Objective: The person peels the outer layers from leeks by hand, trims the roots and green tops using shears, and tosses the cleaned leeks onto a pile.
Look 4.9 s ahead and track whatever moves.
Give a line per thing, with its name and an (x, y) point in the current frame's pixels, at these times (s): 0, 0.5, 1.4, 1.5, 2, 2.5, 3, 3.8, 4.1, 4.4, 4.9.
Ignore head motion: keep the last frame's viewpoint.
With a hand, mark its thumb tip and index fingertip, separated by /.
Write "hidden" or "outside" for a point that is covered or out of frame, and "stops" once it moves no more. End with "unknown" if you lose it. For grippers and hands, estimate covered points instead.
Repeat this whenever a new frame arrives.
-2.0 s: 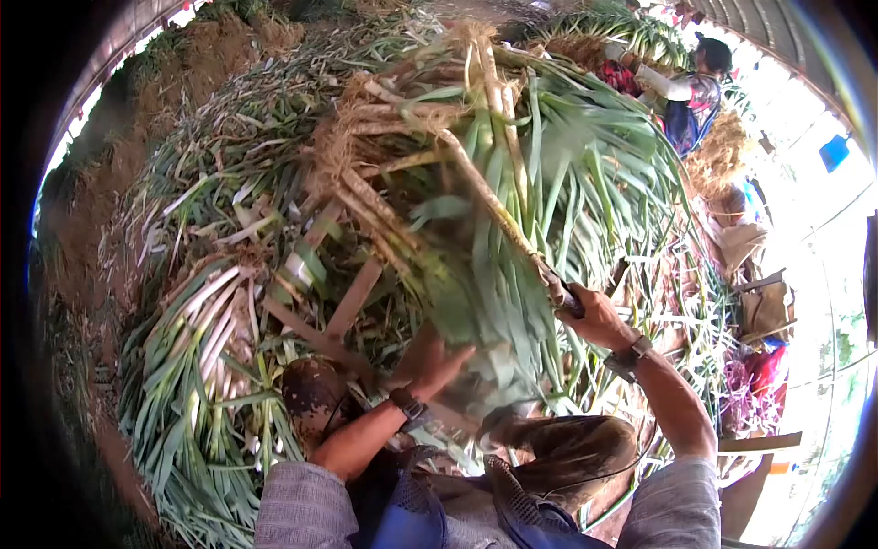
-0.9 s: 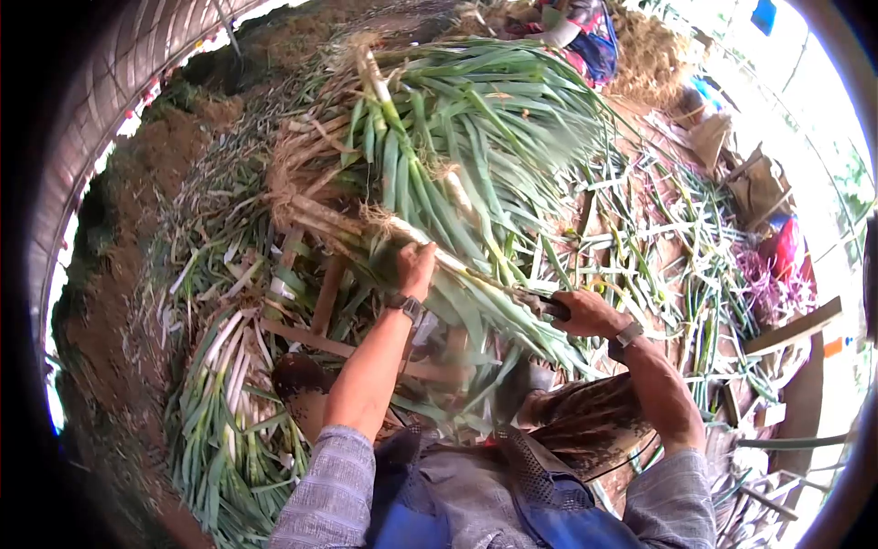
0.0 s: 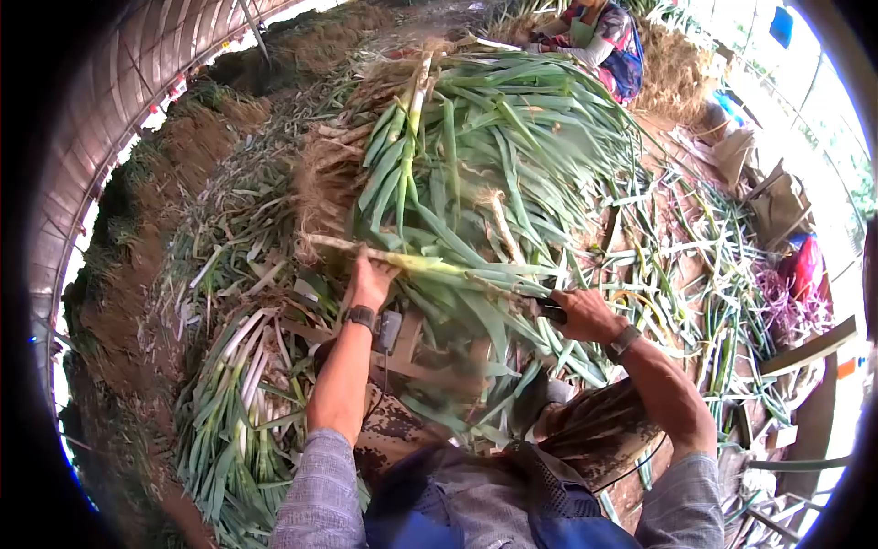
black-handled trimming shears: (532, 305) (492, 302) (495, 329) (495, 326) (480, 328) (479, 309) (476, 305) (517, 294) (570, 289) (576, 287) (578, 280)
leek: (418, 265) (411, 289) (430, 316) (423, 319) (437, 324) (438, 318) (436, 322) (389, 324) (253, 286) (145, 295) hidden
left hand: (359, 236)/(380, 237) (393, 262)/(402, 266) (401, 291)/(392, 281) (361, 276)/(340, 266) (391, 285)/(387, 290) (408, 279)/(413, 275) (421, 302)/(430, 301) (356, 276)/(362, 286) (200, 220)/(215, 224) (152, 270)/(143, 270) (503, 217)/(494, 217)
right hand: (555, 313)/(558, 301) (522, 316)/(521, 302) (523, 339)/(527, 325) (524, 338)/(528, 323) (513, 336)/(517, 322) (502, 320)/(505, 305) (504, 315)/(506, 300) (540, 311)/(546, 300) (592, 315)/(598, 305) (594, 315)/(603, 305) (599, 302)/(598, 295)

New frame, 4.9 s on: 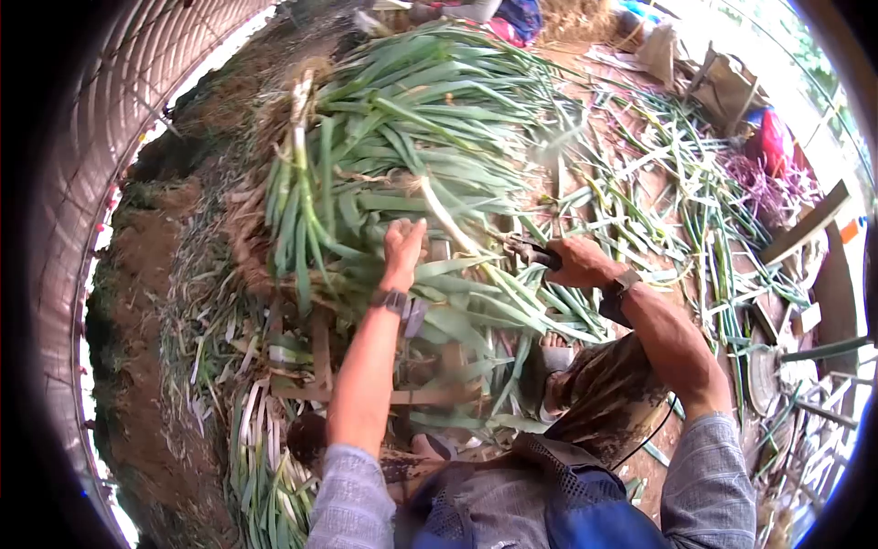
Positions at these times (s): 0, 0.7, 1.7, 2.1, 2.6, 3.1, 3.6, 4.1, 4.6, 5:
black-handled trimming shears: (524, 250) (497, 257) (433, 364) (403, 354) (416, 341) (384, 327) (365, 341) (417, 366) (413, 291) (409, 262)
leek: (477, 253) (361, 295) (363, 353) (370, 348) (381, 344) (359, 365) (353, 367) (251, 387) (213, 448) hidden
left hand: (422, 216)/(415, 218) (265, 230)/(280, 227) (315, 341)/(329, 335) (322, 336)/(336, 328) (337, 332)/(336, 333) (296, 333)/(325, 334) (285, 340)/(315, 343) (167, 367)/(188, 356) (195, 390)/(190, 393) (282, 198)/(262, 182)
right hand: (554, 265)/(552, 257) (537, 283)/(538, 266) (460, 360)/(458, 349) (425, 352)/(428, 336) (436, 346)/(445, 327) (414, 336)/(407, 318) (386, 347)/(377, 323) (449, 351)/(445, 344) (449, 308)/(442, 288) (440, 286)/(439, 264)

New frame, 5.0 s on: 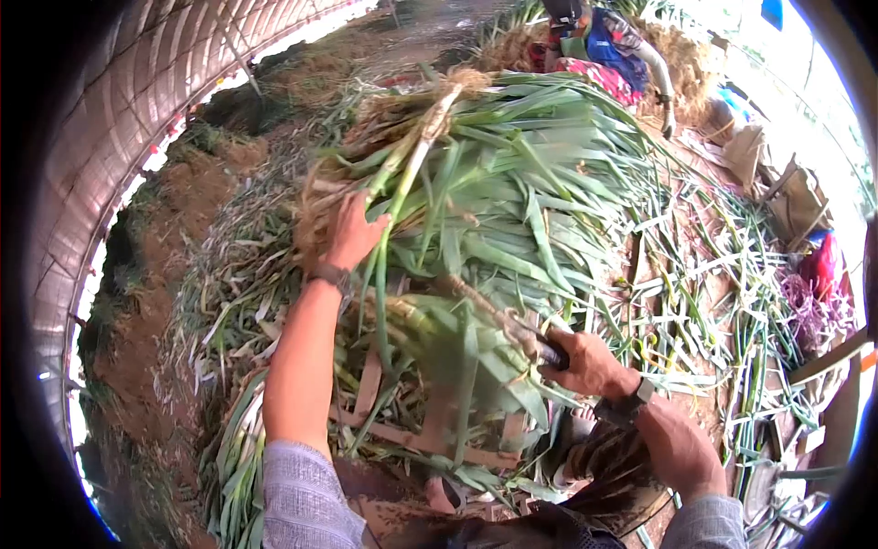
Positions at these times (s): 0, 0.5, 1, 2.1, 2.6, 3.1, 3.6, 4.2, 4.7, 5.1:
black-handled trimming shears: (519, 332) (523, 339) (531, 334) (528, 355) (486, 385) (490, 396) (533, 308) (529, 398) (531, 420) (527, 403)
thick leek: (390, 167) (386, 206) (415, 293) (389, 349) (401, 349) (379, 351) (346, 286) (448, 361) (442, 374) (457, 382)
leek: (405, 185) (399, 208) (425, 304) (353, 423) stops
left hand: (385, 211)/(364, 185) (403, 226)/(379, 207) (435, 333)/(422, 316) (389, 342)/(387, 339) (387, 344)/(402, 344) (361, 331)/(372, 330) (292, 280)/(326, 264) (428, 358)/(446, 354) (419, 358)/(432, 353) (439, 379)/(451, 377)
right hand: (544, 365)/(548, 343) (548, 367)/(550, 348) (552, 370)/(558, 347) (558, 385)/(560, 363) (517, 402)/(523, 382) (521, 413)/(527, 390) (551, 361)/(567, 346) (555, 408)/(567, 397) (562, 432)/(558, 411) (560, 423)/(561, 401)

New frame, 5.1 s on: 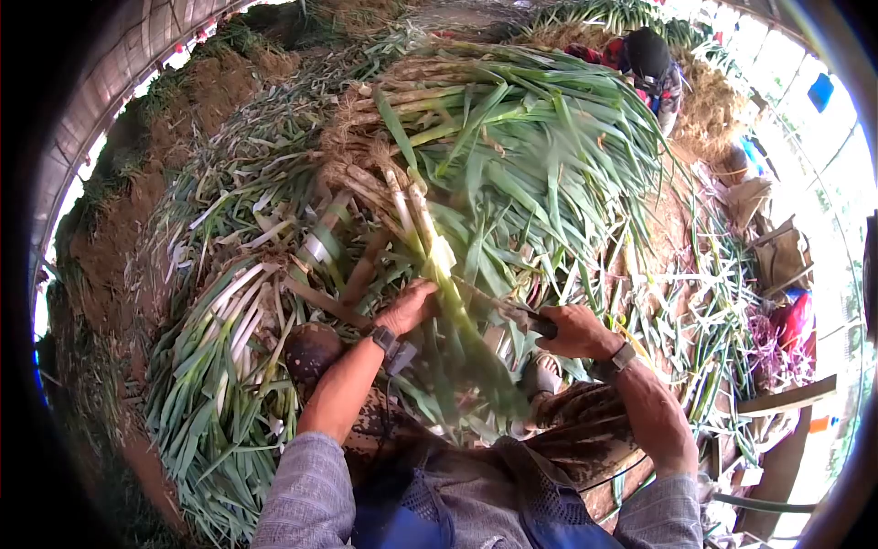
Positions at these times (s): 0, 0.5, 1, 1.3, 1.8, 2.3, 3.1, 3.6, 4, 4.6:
black-handled trimming shears: (514, 313) (497, 300) (472, 266) (467, 274) (482, 290) (494, 265) (495, 271) (486, 262) (491, 263) (484, 289)
thick leek: (447, 291) (436, 299) (434, 285) (430, 288) (425, 286) (427, 289) (433, 292) (431, 287) (421, 292) (405, 289)
left hand: (435, 278)/(446, 280) (419, 293)/(425, 288) (430, 287)/(439, 277) (435, 283)/(432, 275) (423, 238)/(414, 234) (426, 237)/(416, 237) (441, 246)/(433, 246) (429, 219)/(432, 219) (397, 194)/(425, 210) (340, 173)/(375, 191)
right hand: (542, 338)/(544, 320) (523, 325)/(528, 312) (491, 288)/(500, 276) (491, 295)/(500, 285) (507, 317)/(514, 304) (510, 289)/(519, 279) (513, 293)/(525, 287) (504, 276)/(516, 271) (504, 281)/(516, 274) (505, 312)/(514, 296)

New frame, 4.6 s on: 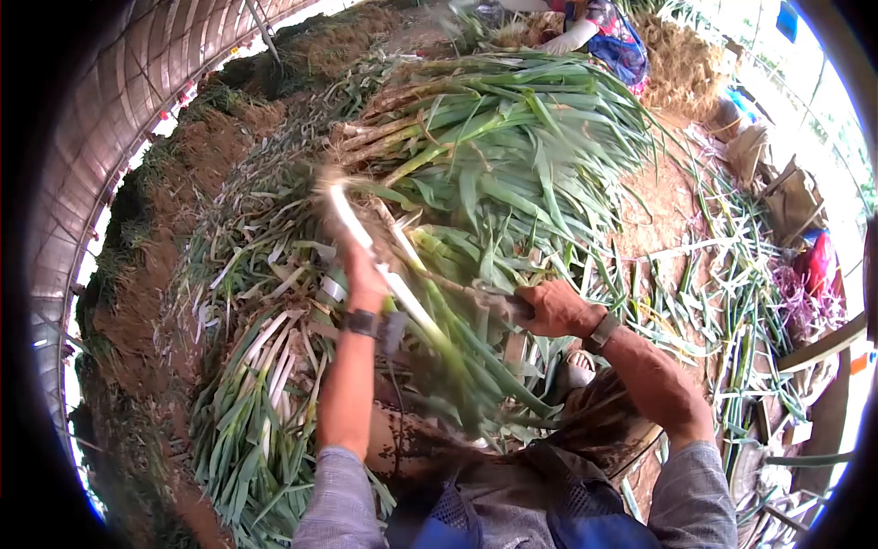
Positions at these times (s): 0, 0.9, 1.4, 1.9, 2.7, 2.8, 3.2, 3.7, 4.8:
black-handled trimming shears: (494, 302) (479, 291) (475, 271) (481, 278) (486, 318) (487, 318) (472, 320) (458, 317) (457, 284)
leek: (418, 269) (418, 269) (421, 268) (453, 308) (377, 288) (375, 290) (365, 286) (342, 281) (365, 271)
left hand: (335, 219)/(372, 228) (335, 266)/(340, 269) (424, 257)/(422, 260) (464, 306)/(466, 307) (362, 241)/(373, 245) (354, 236)/(370, 243) (331, 233)/(351, 234) (305, 233)/(327, 230) (342, 220)/(361, 210)
right hand: (519, 320)/(525, 302) (504, 310)/(513, 299) (490, 288)/(503, 283) (493, 292)/(508, 283) (513, 325)/(518, 311) (513, 327)/(518, 315) (497, 320)/(502, 312) (482, 322)/(484, 303) (474, 299)/(482, 280)

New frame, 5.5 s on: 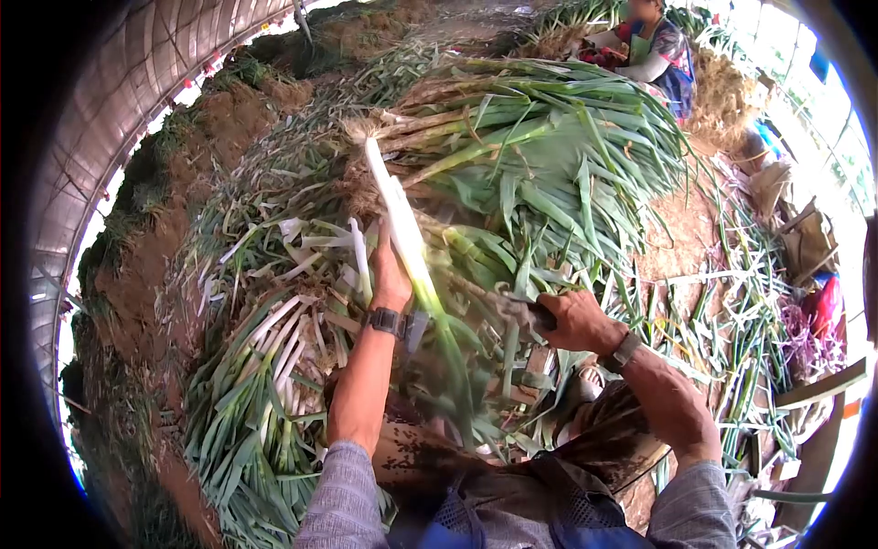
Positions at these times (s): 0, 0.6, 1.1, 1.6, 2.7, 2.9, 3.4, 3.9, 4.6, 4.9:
black-handled trimming shears: (510, 309) (504, 273) (538, 286) (512, 279) (530, 318) (526, 339) (511, 350) (491, 330) (509, 341) (518, 332)
leek: (427, 294) (449, 298) (247, 258) hidden hidden hidden hidden hidden hidden hidden
slender leek: hidden hidden (440, 261) (440, 261) (460, 309) (470, 335) (482, 355) (488, 360) (485, 361) (464, 348)
left hand: (380, 216)/(402, 215) (421, 221)/(446, 231) (211, 158)/(226, 186) (272, 314)/(273, 319) (472, 309)/(472, 309) (487, 345)/(485, 338) (492, 353)/(488, 345) (492, 354)/(495, 354) (490, 363)/(497, 355) (456, 332)/(461, 333)
right hand: (538, 323)/(544, 311) (526, 294)/(535, 277) (561, 304)/(570, 296) (540, 291)/(545, 287) (555, 322)/(563, 317) (555, 344)/(559, 332) (541, 353)/(546, 342) (515, 339)/(517, 326) (533, 351)/(538, 340) (540, 340)/(539, 329)

